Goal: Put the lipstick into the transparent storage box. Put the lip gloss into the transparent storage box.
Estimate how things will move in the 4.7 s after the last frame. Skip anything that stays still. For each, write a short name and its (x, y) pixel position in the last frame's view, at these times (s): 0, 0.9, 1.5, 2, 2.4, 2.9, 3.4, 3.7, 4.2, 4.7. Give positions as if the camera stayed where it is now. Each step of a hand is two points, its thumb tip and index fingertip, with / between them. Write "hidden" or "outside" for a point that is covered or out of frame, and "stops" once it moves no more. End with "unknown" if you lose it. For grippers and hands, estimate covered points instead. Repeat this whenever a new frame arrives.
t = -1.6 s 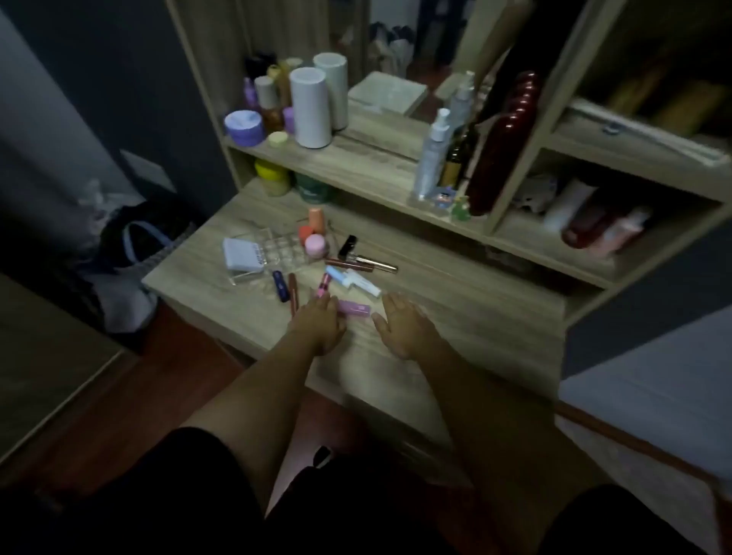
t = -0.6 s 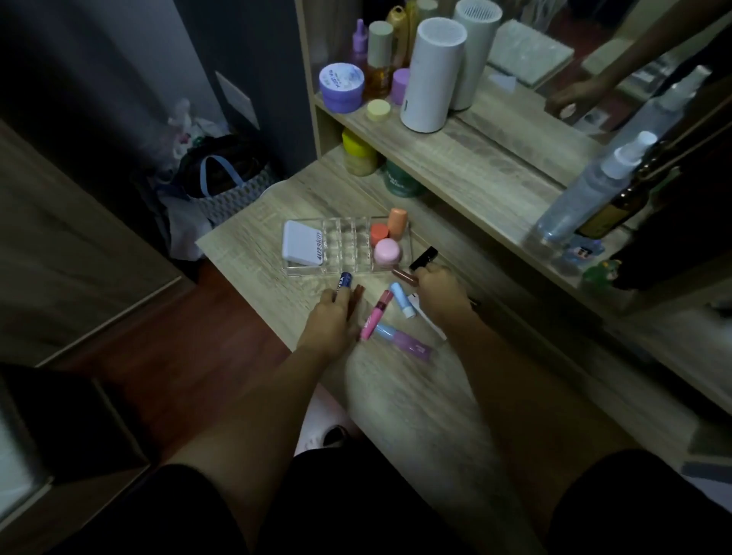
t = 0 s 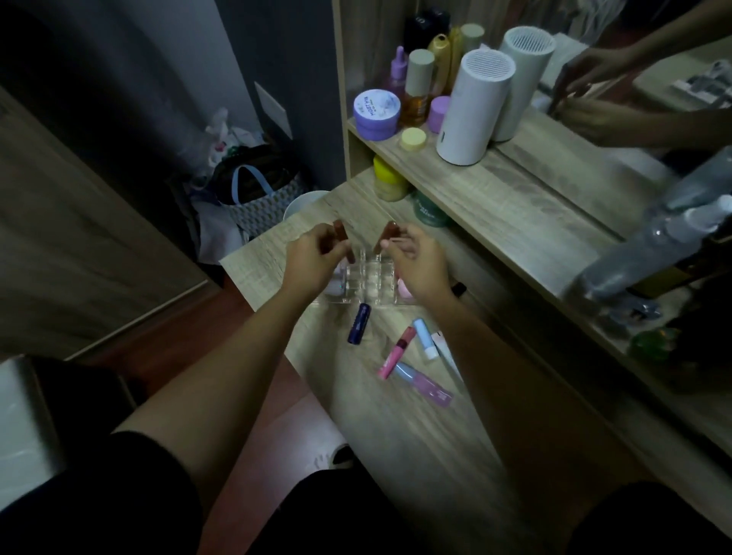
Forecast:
slim brown lipstick: (342, 238) (357, 247) (354, 241) stops
slim brown lipstick: (384, 238) (374, 249) stops
purple lip gloss with blue cap: (423, 383) (423, 383) (423, 383) (423, 383) (421, 375) (348, 284) (339, 264) (343, 263) (349, 261) (352, 261)
shiny metallic lipstick tube: (475, 333) (475, 333) (475, 333) (475, 333) (471, 323) (420, 249) (392, 241) (395, 250) (392, 248) (391, 243)
left hand: (347, 241)/(341, 241) (353, 255)/(345, 241) (379, 311)/(373, 297) (413, 386)/(419, 362) (408, 378)/(410, 354) (340, 284)/(343, 268) (337, 263)/(344, 246) (350, 269)/(355, 254) (352, 264)/(357, 248) (353, 267)/(355, 245)
right hand: (384, 245)/(386, 230) (377, 263)/(381, 241) (441, 313)/(440, 296) (486, 344)/(479, 324) (479, 335)/(477, 327) (419, 254)/(421, 236) (393, 247)/(395, 233) (394, 258)/(395, 241) (389, 254)/(389, 236) (392, 240)/(390, 225)

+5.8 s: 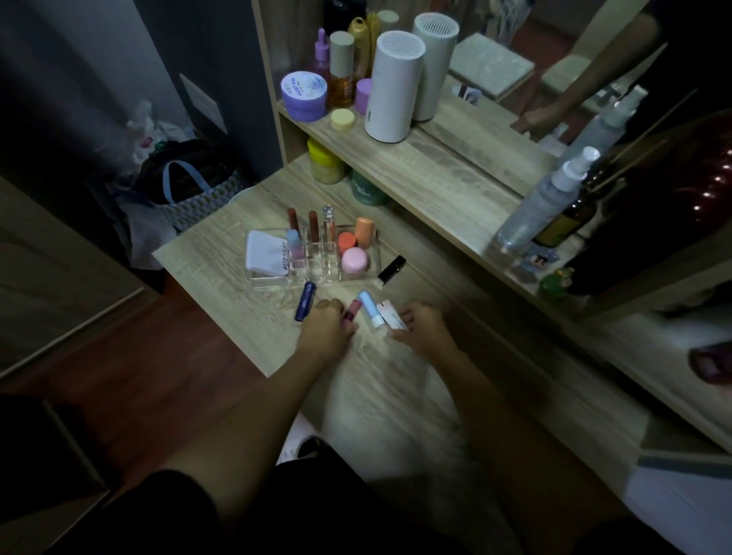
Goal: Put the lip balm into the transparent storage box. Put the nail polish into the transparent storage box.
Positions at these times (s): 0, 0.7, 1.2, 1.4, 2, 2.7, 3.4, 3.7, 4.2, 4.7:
pink lip gloss with dark red cap: (350, 312) (304, 247) (300, 235) (302, 237) (305, 238) stops
white squeeze tube: (392, 317) (356, 259) (338, 232) (338, 237) (330, 247) (328, 240) stops
dark blue lip balm: (305, 301) (305, 301) (305, 301) (305, 301) (305, 301) (305, 301) (284, 268) (290, 260) (298, 264) (297, 263)
light blue lip balm: (371, 309) (371, 309) (371, 309) (371, 309) (371, 309) (371, 309) (332, 260) (316, 254) (314, 261) (313, 263)
left hand: (355, 323)/(339, 318) (300, 236)/(290, 223) (303, 236)/(297, 228) (303, 242)/(301, 227) (308, 244)/(301, 236) (300, 270)/(296, 265) (293, 282)/(283, 285) (294, 268)/(287, 266) (294, 272)/(290, 272) (316, 294)/(315, 289)
right hand: (388, 336)/(400, 319) (357, 256)/(349, 243) (342, 240)/(339, 229) (344, 241)/(340, 229) (339, 247)/(335, 236) (356, 266)/(357, 256) (328, 274)/(333, 256) (318, 266)/(320, 247) (316, 273)/(315, 256) (382, 261)/(391, 257)

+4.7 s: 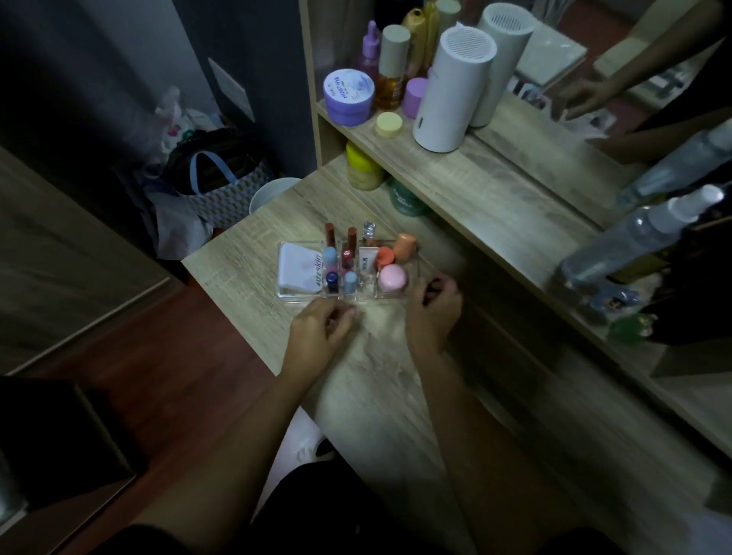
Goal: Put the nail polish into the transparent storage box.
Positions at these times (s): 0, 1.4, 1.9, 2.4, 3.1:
black rectangular cosmetic tube: (432, 291) (394, 273) (370, 279) stops
left hand: (352, 317)/(351, 311) (362, 358)/(357, 327) (360, 358)/(357, 324) (359, 358)/(356, 324) (302, 320)/(264, 303)
right hand: (423, 282)/(433, 277) (388, 286)/(385, 271) (370, 291)/(370, 274) (369, 293)/(374, 278) (380, 310)/(418, 280)

